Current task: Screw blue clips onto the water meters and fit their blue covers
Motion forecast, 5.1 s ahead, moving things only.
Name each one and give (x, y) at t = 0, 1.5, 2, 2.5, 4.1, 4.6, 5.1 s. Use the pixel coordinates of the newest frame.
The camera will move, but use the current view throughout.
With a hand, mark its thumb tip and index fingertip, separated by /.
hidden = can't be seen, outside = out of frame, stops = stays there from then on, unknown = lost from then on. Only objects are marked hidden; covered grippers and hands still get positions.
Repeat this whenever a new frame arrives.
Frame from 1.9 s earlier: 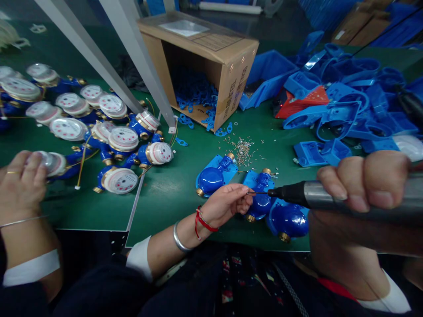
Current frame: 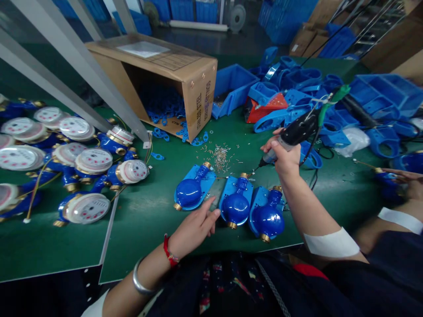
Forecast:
black and grey electric screwdriver: (291, 138) hidden (229, 137) (223, 137) hidden (227, 129) (212, 135)
water meter with blue cover: (193, 188) (193, 188) (192, 189) (191, 189) (178, 193) (191, 189) (191, 192)
left hand: (219, 213)/(218, 198) (201, 197)/(209, 187) (178, 190)/(180, 188) (180, 191)/(181, 187) (172, 181)/(179, 170) (182, 194)/(179, 183) (186, 195)/(187, 184)

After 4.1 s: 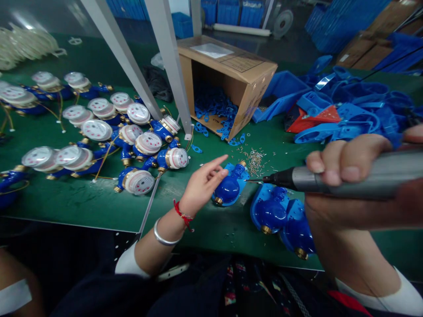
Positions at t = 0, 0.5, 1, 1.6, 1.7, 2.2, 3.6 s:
black and grey electric screwdriver: hidden (316, 134) (287, 137) (309, 137) (308, 137) (377, 134) (347, 139)
left hand: (228, 173)/(230, 165) (225, 188)/(218, 177) (230, 189)/(226, 179) (226, 189)/(220, 178) (221, 183)/(217, 172) (245, 179)/(249, 169) (240, 179)/(243, 179)

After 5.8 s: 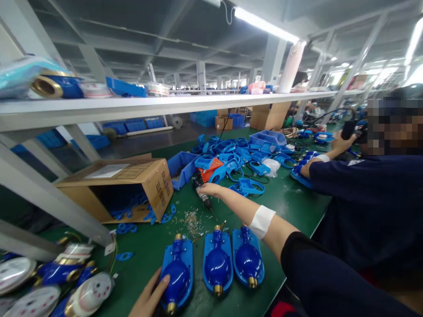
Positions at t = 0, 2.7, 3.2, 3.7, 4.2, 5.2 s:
black and grey electric screwdriver: (202, 189) (199, 190) (217, 205) (263, 244) (253, 249) (256, 249)
blue water meter with white dial: hidden (88, 294) outside (218, 291) stops
small blue plastic clip: (125, 256) (125, 256) (125, 256) (125, 256) hidden (169, 239)
left hand: (166, 283)/(168, 267) (95, 307)/(104, 273) outside/(130, 288) (238, 312)/(212, 271) (148, 248)/(148, 248) (172, 241)/(171, 238)
right hand: (195, 189)/(196, 188) (203, 197)/(206, 193) unknown

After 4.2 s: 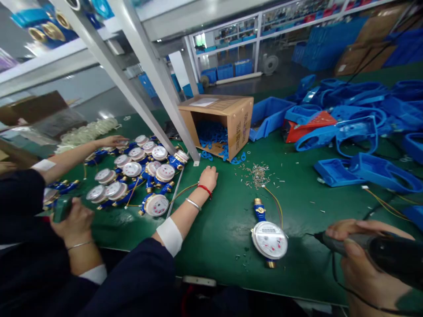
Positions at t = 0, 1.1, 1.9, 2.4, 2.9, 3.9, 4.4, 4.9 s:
black and grey electric screwdriver: (380, 252) (389, 255) hidden hidden (310, 187) (288, 177) (284, 172) (285, 156)
small blue plastic clip: hidden (235, 176) (260, 204) stops
left hand: (219, 173)/(219, 173) (237, 179)/(238, 176) (255, 198)/(257, 199) (253, 199)/(256, 207) (262, 212)/(264, 204) (263, 212)/(265, 205) (262, 212)/(264, 204) (253, 201)/(255, 195)
right hand: (341, 242)/(362, 227) (351, 244)/(376, 230) unknown

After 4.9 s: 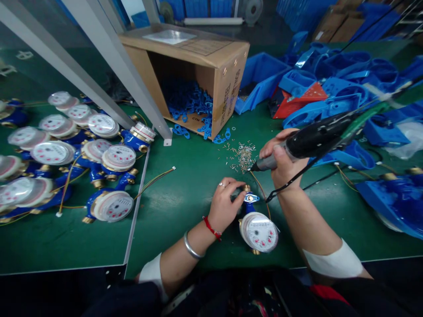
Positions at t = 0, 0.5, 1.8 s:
black and grey electric screwdriver: (304, 144) (348, 186) (363, 201)
left hand: (244, 193)/(246, 185) (244, 192)/(243, 184) (250, 199)/(249, 193)
right hand: (275, 148)/(282, 139) (361, 196)/(357, 166) (361, 218)/(352, 179)

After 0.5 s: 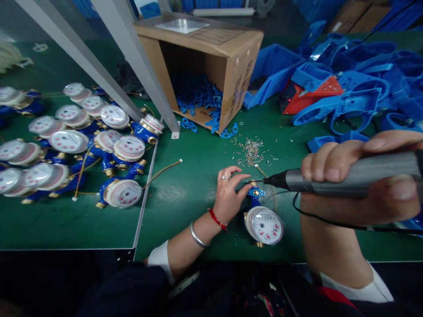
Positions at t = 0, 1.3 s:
black and grey electric screwdriver: (370, 173) (387, 187)
left hand: (251, 185)/(251, 178) (257, 192)/(257, 186)
right hand: (385, 183)/(382, 152) (383, 204)/(376, 165)

